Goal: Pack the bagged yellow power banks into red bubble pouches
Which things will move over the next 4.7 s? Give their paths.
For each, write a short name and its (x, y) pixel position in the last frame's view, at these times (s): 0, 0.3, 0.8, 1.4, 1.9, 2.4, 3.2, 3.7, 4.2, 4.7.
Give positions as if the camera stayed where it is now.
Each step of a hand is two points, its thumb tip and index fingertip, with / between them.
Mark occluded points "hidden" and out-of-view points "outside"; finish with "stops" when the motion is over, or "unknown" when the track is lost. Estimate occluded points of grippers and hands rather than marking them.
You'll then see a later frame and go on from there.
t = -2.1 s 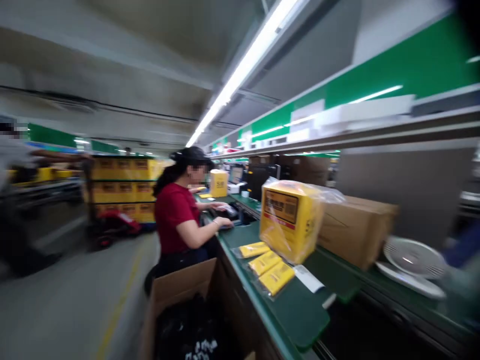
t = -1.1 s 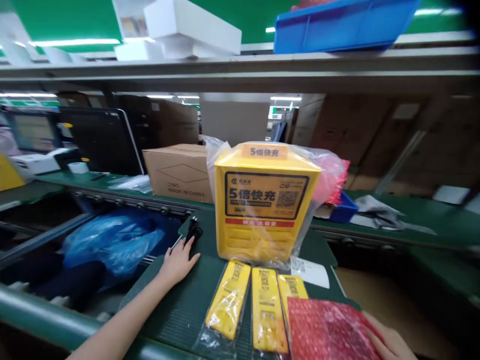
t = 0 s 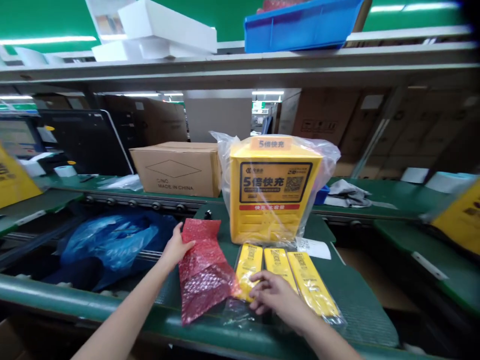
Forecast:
red bubble pouch: (204, 270) (204, 273) (204, 273) (204, 273) (204, 273) (208, 283) (206, 277) (267, 318) (283, 314) (266, 289)
three bagged yellow power banks: (280, 276) (280, 278) (271, 277) (269, 278) (309, 288) (312, 282) (322, 291) (329, 290) (324, 297) (312, 308)
left hand: (194, 238)/(181, 220) (251, 265)/(249, 244) (259, 268)/(256, 252) (278, 270)/(272, 260) (302, 303)/(307, 265) (210, 280)/(219, 270) (207, 271)/(208, 274) (250, 279)/(252, 281) (272, 286)/(274, 290) (286, 281)/(285, 287)
right hand: (259, 289)/(256, 278) (307, 284)/(314, 258) (285, 263)/(292, 264) (271, 264)/(276, 254) (319, 306)/(316, 278) (317, 289)/(316, 284) (337, 295)/(334, 298) (349, 297)/(342, 298) (348, 309)/(340, 300) (325, 334)/(328, 307)

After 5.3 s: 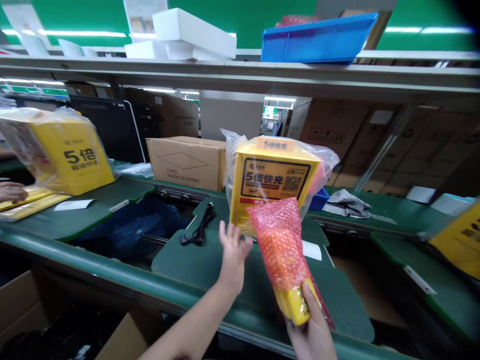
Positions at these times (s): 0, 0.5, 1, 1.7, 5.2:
red bubble pouch: (283, 250) (265, 268) (238, 273) (238, 275) (371, 268)
three bagged yellow power banks: (289, 282) (266, 278) (244, 265) (244, 259) hidden
green conveyor pallet: (259, 270) (259, 270) (259, 270) (259, 270) (359, 276)
left hand: (257, 246)/(239, 225) (263, 254)/(253, 245) (243, 254)/(237, 236) (243, 289)/(260, 261) (269, 233)/(273, 236)
right hand: (301, 283)/(297, 276) (272, 276)/(277, 265) (264, 327)/(252, 320) (250, 324)/(247, 326) unknown

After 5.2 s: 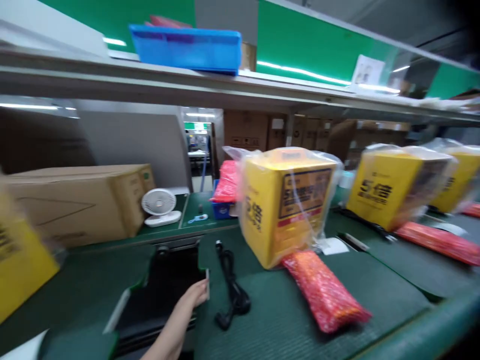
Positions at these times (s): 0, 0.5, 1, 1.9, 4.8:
green conveyor pallet: (67, 305) outside outside outside outside
left hand: (199, 282)/(210, 279) outside outside outside (214, 177)/(219, 184)

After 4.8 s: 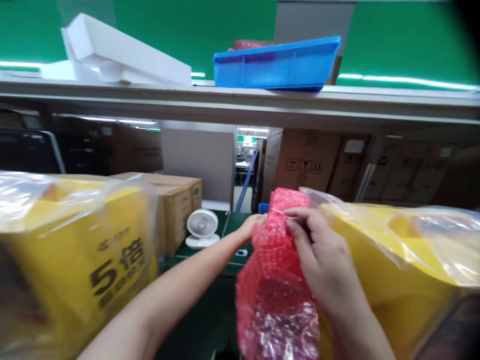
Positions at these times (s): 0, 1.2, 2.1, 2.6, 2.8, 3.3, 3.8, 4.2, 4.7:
red bubble pouch: (277, 295) outside outside outside outside outside outside outside outside

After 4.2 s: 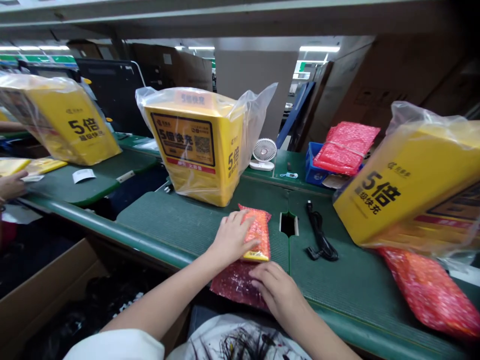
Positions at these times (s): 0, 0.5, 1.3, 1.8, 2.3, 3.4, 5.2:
red bubble pouch: (247, 255) (247, 252) (244, 249) (248, 233) (251, 231) (211, 219) (211, 219)
left hand: (259, 245)/(257, 220) (254, 259)/(265, 240) (230, 244)/(245, 240) (231, 221)/(230, 230) (245, 225)/(251, 220) unknown
right hand: (254, 289)/(247, 282) (245, 305)/(243, 309) (296, 272)/(294, 277) (268, 235)/(267, 242) (266, 234)/(264, 227) unknown

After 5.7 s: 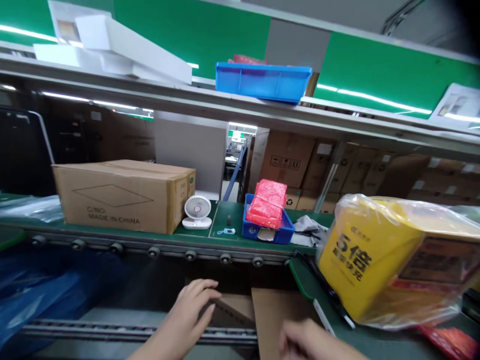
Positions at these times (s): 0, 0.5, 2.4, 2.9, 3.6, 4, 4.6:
red bubble pouch: hidden (266, 197) (260, 257) (275, 278) (311, 327) (263, 307) (269, 310)
left hand: (210, 307)/(220, 300) (241, 219)/(245, 218) (226, 269)/(235, 251) outside/(116, 332) outside/(200, 352) outside outside
right hand: (271, 310)/(272, 306) (263, 209)/(262, 207) (272, 241)/(267, 245) unknown

